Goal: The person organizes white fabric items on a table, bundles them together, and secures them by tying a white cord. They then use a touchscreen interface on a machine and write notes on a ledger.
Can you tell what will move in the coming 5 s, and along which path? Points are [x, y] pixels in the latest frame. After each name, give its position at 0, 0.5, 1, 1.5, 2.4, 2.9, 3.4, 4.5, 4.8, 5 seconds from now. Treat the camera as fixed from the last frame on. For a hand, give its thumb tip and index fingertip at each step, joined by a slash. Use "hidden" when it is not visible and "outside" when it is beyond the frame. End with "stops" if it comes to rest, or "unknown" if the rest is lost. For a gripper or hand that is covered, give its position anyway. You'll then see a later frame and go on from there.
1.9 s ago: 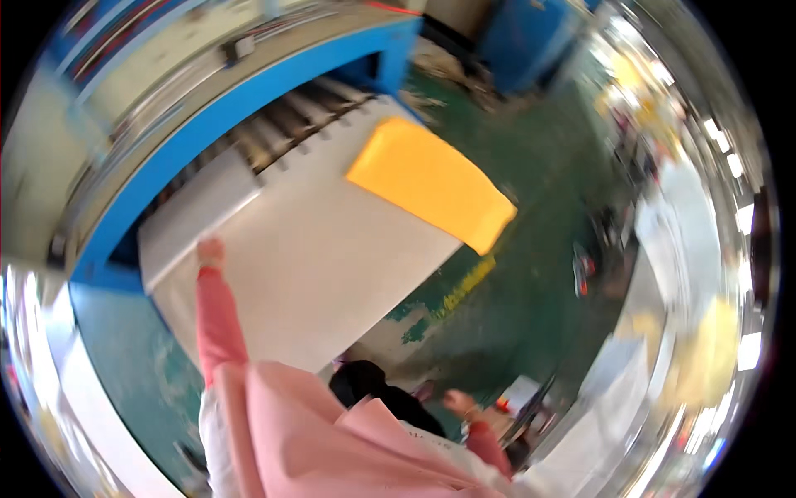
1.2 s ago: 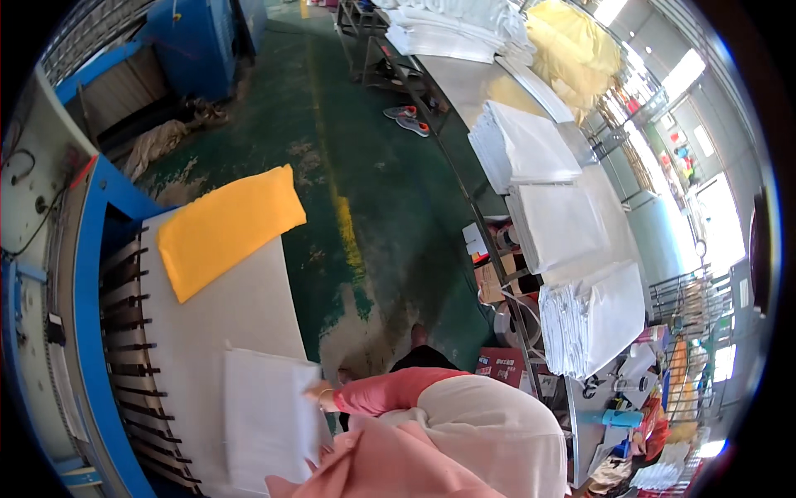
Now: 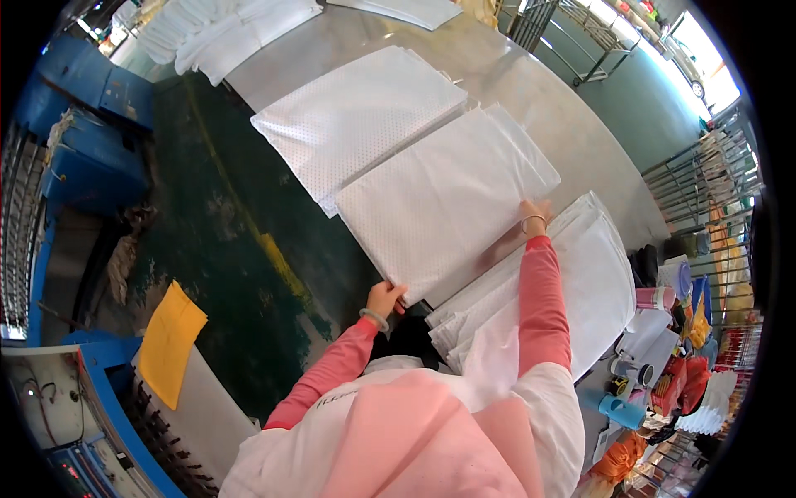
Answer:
folded white cloth: [442, 202] [446, 219] [446, 219] [446, 219] [446, 219] hidden hidden hidden hidden hidden
stack of dotted white cloths: [358, 122] [358, 122] [365, 120] [368, 125] [326, 131] [416, 139] [443, 184] [465, 176] stops
left hand: [408, 286]/[407, 292] [286, 148]/[277, 146] [279, 119]/[271, 123] [301, 125]/[282, 107] [230, 149]/[256, 151] [248, 190]/[271, 179] [348, 211]/[366, 211] [403, 238]/[433, 251] [399, 250]/[406, 244] [396, 263]/[407, 249]
right hand: [528, 202]/[550, 198] [488, 110]/[495, 111] [480, 109]/[486, 114] [440, 102]/[459, 88] [418, 104]/[432, 123] [559, 92]/[551, 97] [533, 153]/[536, 166] [501, 475]/[516, 466] [459, 484]/[476, 476] [443, 489]/[458, 484]

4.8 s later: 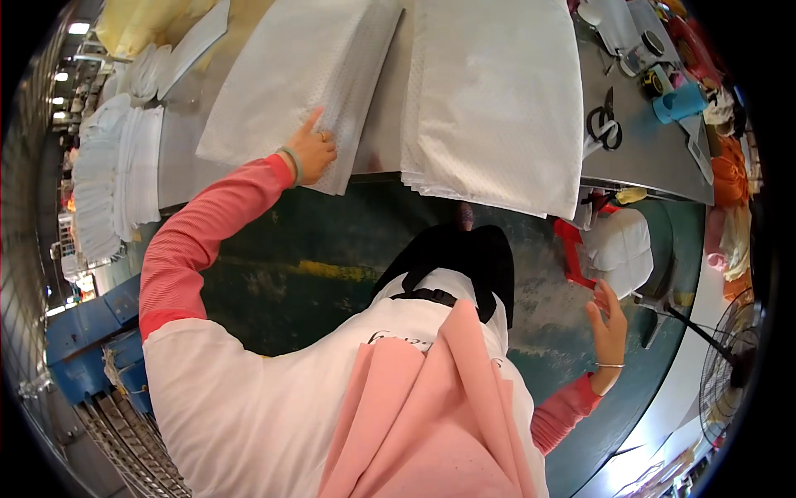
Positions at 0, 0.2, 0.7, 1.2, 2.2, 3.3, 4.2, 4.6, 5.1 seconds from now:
thick stack of white cloths: [495, 100] [495, 100] [495, 100] [495, 100] [456, 76] [451, 83] [451, 89] [472, 82] [472, 82]
black scissors: [604, 123] [604, 123] [604, 123] [604, 123] [604, 123] [604, 123] [604, 123] [597, 112] [679, 146]
white cord: [595, 141] [595, 141] [595, 141] [595, 141] [595, 141] [595, 141] [595, 141] [595, 141] [639, 153]
left hand: [327, 168]/[330, 160] [342, 179]/[341, 162] [355, 171]/[355, 156] [446, 176]/[458, 138] [409, 172]/[400, 121] [408, 166]/[395, 123] [416, 170]/[400, 123] [494, 199]/[501, 153] [629, 200]/[622, 175]
right hand: [590, 306]/[602, 283] [584, 326]/[597, 308] [578, 331]/[590, 316] [530, 204]/[553, 174] [523, 180]/[522, 160] [513, 176]/[503, 168] [525, 163]/[518, 155] [588, 133]/[601, 131] [677, 175]/[664, 150]

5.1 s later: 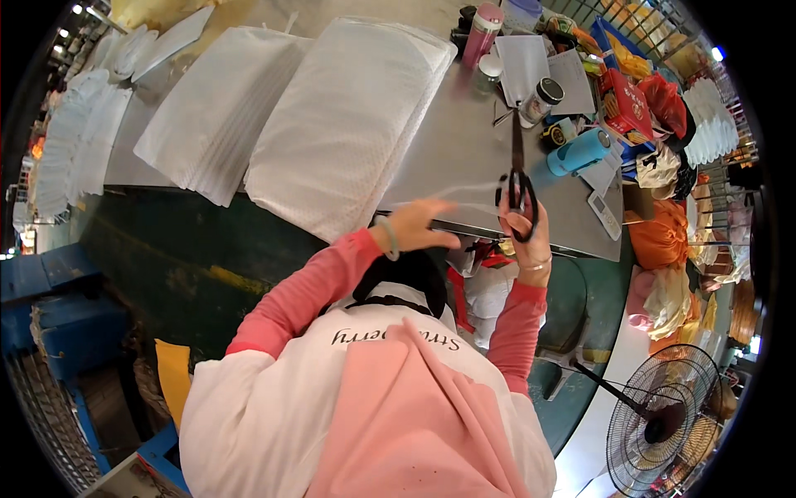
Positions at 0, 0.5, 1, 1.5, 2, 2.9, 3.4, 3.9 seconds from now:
black scissors: [517, 184] [534, 247] [526, 279] [485, 263] [472, 186] [482, 180] stops
white cord: [466, 193] [425, 223] [421, 216] [250, 283] [210, 316] [370, 249] [405, 201] [434, 178]
left hand: [455, 240]/[456, 216] [489, 276]/[463, 266] [450, 305]/[438, 300] [156, 359]/[163, 361] [149, 405]/[137, 388] [328, 254]/[326, 256] [265, 205]/[277, 198] [297, 129]/[297, 135]
right hand: [514, 215]/[510, 192] [531, 297]/[533, 242] [516, 326]/[522, 258] [489, 281]/[495, 255] [481, 191]/[489, 179] [470, 226]/[459, 224] [416, 177]/[410, 179] [447, 152]/[441, 148]

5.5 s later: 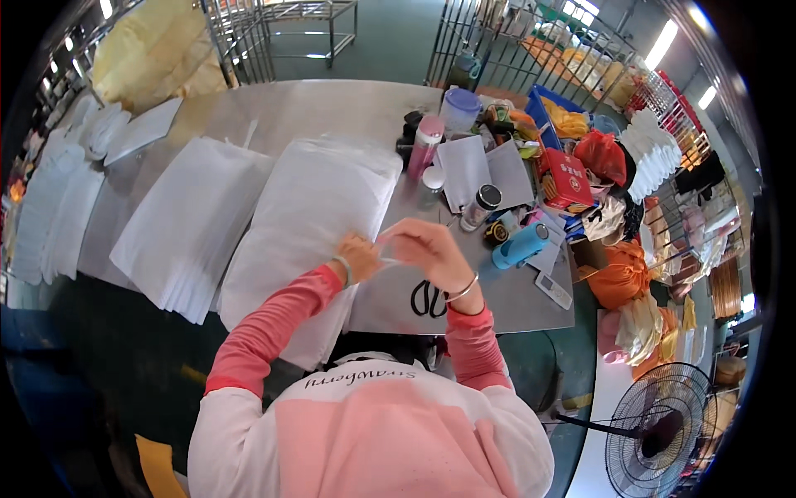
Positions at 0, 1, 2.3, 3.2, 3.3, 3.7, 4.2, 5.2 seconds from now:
white cord: [383, 258] [381, 251] [387, 256] [369, 250] [369, 251] [373, 252] [382, 252] [345, 245]
left hand: [382, 258]/[378, 254] [379, 263]/[377, 266] [374, 263]/[372, 261] [367, 239]/[361, 237] [367, 247]/[361, 244] [369, 256]/[362, 254] [362, 266]/[357, 262] [429, 342]/[420, 342]
right hand: [410, 232]/[394, 233] [381, 246]/[375, 256] [416, 244]/[411, 240] [369, 258]/[371, 251] [369, 259]/[372, 255] [373, 247]/[366, 252] [394, 252]/[394, 247] [422, 303]/[423, 287]

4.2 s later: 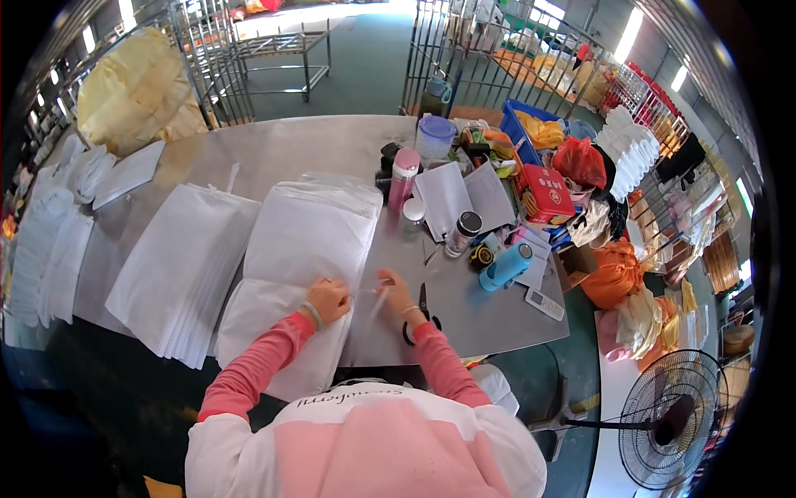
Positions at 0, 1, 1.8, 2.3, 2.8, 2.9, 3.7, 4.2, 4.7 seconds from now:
black scissors: [423, 314] [407, 323] [386, 302] stops
white cord: [366, 291] [334, 288] stops
white cord: hidden [427, 363] [300, 370] [211, 364] [215, 354] [182, 374] [158, 246] [205, 285] [226, 286]
left hand: [348, 306]/[344, 303] [423, 371]/[414, 372] [348, 399]/[346, 403] [181, 385]/[186, 385] [181, 360]/[187, 356] [168, 346]/[175, 344] [154, 228]/[160, 232] [188, 283]/[193, 281] [220, 290]/[225, 278]
right hand: [378, 288]/[378, 283] [411, 336]/[410, 320] [364, 399]/[346, 388] [311, 316]/[290, 317] [264, 279]/[271, 279] [265, 275]/[264, 277] [261, 285]/[268, 284] [224, 300]/[232, 301] [228, 290]/[231, 297]

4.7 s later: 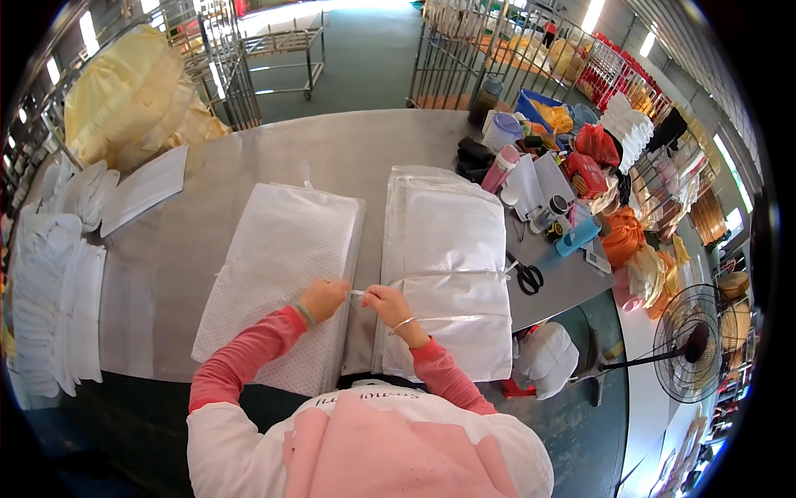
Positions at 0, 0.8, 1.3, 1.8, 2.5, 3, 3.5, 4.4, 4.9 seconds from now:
white cord: [356, 293] [356, 300] [364, 298] [353, 290] [353, 287] [356, 285] [343, 279] [344, 290] [347, 284]
left hand: [346, 299]/[350, 285] [349, 297]/[349, 295] [354, 296]/[353, 296] [342, 296]/[340, 296] [347, 290]/[347, 286] [349, 293]/[350, 292] [346, 282]/[344, 281] [345, 298]/[336, 292] [337, 297]/[335, 296]
right hand: [367, 297]/[367, 303] [363, 295]/[361, 296] [365, 291]/[362, 296] [356, 274]/[356, 276] [350, 283]/[354, 274] [369, 270]/[362, 264] [350, 291]/[347, 279] [347, 291]/[343, 293] [355, 267]/[355, 268]

